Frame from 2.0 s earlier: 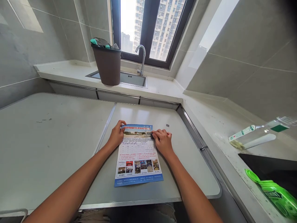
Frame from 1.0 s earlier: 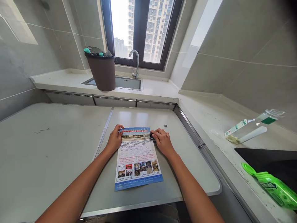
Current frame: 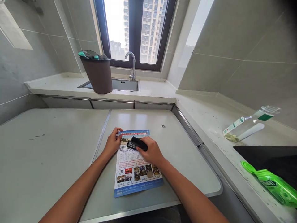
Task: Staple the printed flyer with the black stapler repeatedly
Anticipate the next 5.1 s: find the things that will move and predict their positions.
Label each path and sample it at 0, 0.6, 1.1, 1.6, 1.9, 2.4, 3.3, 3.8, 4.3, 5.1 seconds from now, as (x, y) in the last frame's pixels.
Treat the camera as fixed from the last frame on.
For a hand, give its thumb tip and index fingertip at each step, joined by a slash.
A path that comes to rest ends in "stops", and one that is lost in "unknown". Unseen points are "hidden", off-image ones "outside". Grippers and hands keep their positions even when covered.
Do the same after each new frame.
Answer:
printed flyer with blue borders: (136, 161) (138, 163) (138, 163) (139, 162) (147, 162) (154, 163) (156, 163) (168, 157) stops
black stapler with red button: (137, 144) (136, 149) (136, 149) (136, 148) (145, 150) (152, 150) (154, 150) (166, 145) stops
left hand: (123, 135)/(123, 132) (120, 131)/(118, 131) (118, 131)/(117, 131) (117, 131)/(116, 132) stops
right hand: (138, 147)/(139, 143) (138, 153)/(138, 150) (137, 154)/(138, 150) (138, 155)/(137, 150) (146, 156)/(145, 151) (153, 156)/(151, 150) (154, 156)/(154, 151) (167, 150)/(166, 144) (185, 132)/(180, 137) (179, 133)/(179, 140)

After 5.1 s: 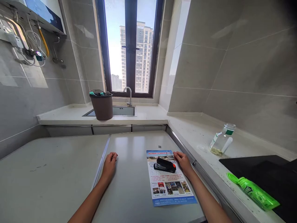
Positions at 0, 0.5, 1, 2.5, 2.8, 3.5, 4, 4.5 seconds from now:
printed flyer with blue borders: (167, 177) (167, 177) (167, 177) (119, 187) (119, 186) stops
black stapler with red button: (165, 165) (165, 165) (165, 165) (119, 173) stops
strip of metal staples: (160, 147) (160, 147) (160, 147) hidden (118, 151) stops
left hand: (116, 154)/(117, 157) (116, 154)/(117, 157) (116, 154)/(117, 158) (80, 155)/(82, 168) (81, 155)/(82, 168) (88, 155)/(86, 167) stops
right hand: (174, 152)/(176, 159) (172, 153)/(175, 160) (166, 157)/(169, 158) (120, 157)/(117, 149) (121, 157)/(119, 149) (166, 151)/(165, 154) (167, 151)/(174, 157) (166, 154)/(174, 159)

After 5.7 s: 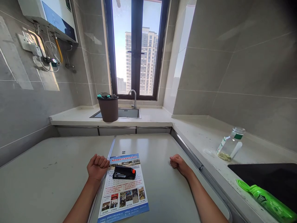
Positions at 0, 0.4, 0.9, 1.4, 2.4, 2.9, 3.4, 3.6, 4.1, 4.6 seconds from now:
printed flyer with blue borders: (124, 185) (124, 185) (124, 185) (124, 185) (124, 187) (139, 185) (150, 184) stops
black stapler with red button: (124, 173) (124, 173) (124, 173) (124, 173) (125, 173) (138, 171) (147, 169) stops
left hand: (98, 154)/(95, 166) (99, 154)/(96, 166) (99, 154)/(96, 165) (99, 154)/(96, 165) (98, 154)/(95, 166) (102, 154)/(98, 165) (110, 156)/(104, 166) (116, 159)/(109, 167) (119, 161)/(111, 168) (130, 166)/(122, 173)
right hand: (170, 158)/(178, 163) (170, 157)/(178, 163) (170, 157)/(178, 163) (170, 157)/(178, 163) (127, 164)/(127, 162) (140, 177)/(135, 169) (149, 175)/(145, 166) stops

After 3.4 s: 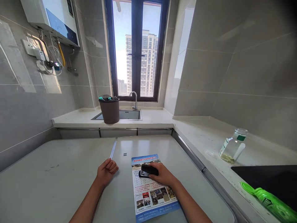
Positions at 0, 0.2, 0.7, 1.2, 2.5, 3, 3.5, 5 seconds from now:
left hand: (111, 158)/(106, 168) (117, 161)/(110, 170) (121, 163)/(113, 170) (132, 168)/(123, 175) (139, 177)/(142, 172) (140, 177)/(141, 172) (139, 172)/(138, 168) (126, 160)/(127, 157)
right hand: (151, 177)/(147, 168) (150, 176)/(147, 168) (150, 176)/(147, 169) (150, 175)/(147, 168) (159, 169)/(155, 165) (157, 167)/(155, 163) (149, 174)/(148, 166) (149, 169)/(148, 164)

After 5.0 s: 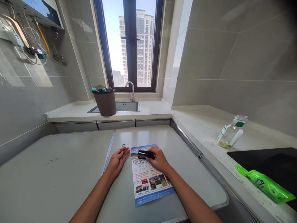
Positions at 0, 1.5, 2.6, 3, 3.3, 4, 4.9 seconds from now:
thin sliver of staples: hidden hidden hidden hidden hidden (161, 146) (162, 140)
left hand: (124, 151)/(125, 148) (129, 150)/(130, 153) (133, 154)/(136, 157) (136, 157)/(138, 159) (140, 169)/(140, 170) (134, 157)/(136, 160) (127, 156)/(128, 157)
right hand: (147, 158)/(147, 154) (148, 160)/(146, 157) (147, 161)/(147, 157) (146, 158)/(145, 152) (139, 172)/(134, 167) (161, 147)/(161, 147) (162, 148)/(160, 147)

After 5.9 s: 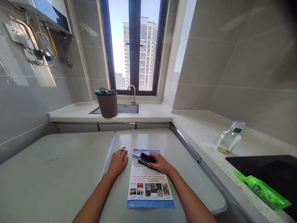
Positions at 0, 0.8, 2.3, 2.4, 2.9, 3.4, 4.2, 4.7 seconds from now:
strip of metal staples: (124, 147) (124, 147) (128, 155) (128, 155) (132, 156) (134, 158) hidden hidden
left hand: (126, 156)/(127, 152) (125, 155)/(126, 151) (127, 156)/(129, 155) (128, 156)/(131, 156) (132, 156)/(135, 154) (134, 157)/(134, 156) (136, 160)/(136, 160) (136, 160)/(136, 160)

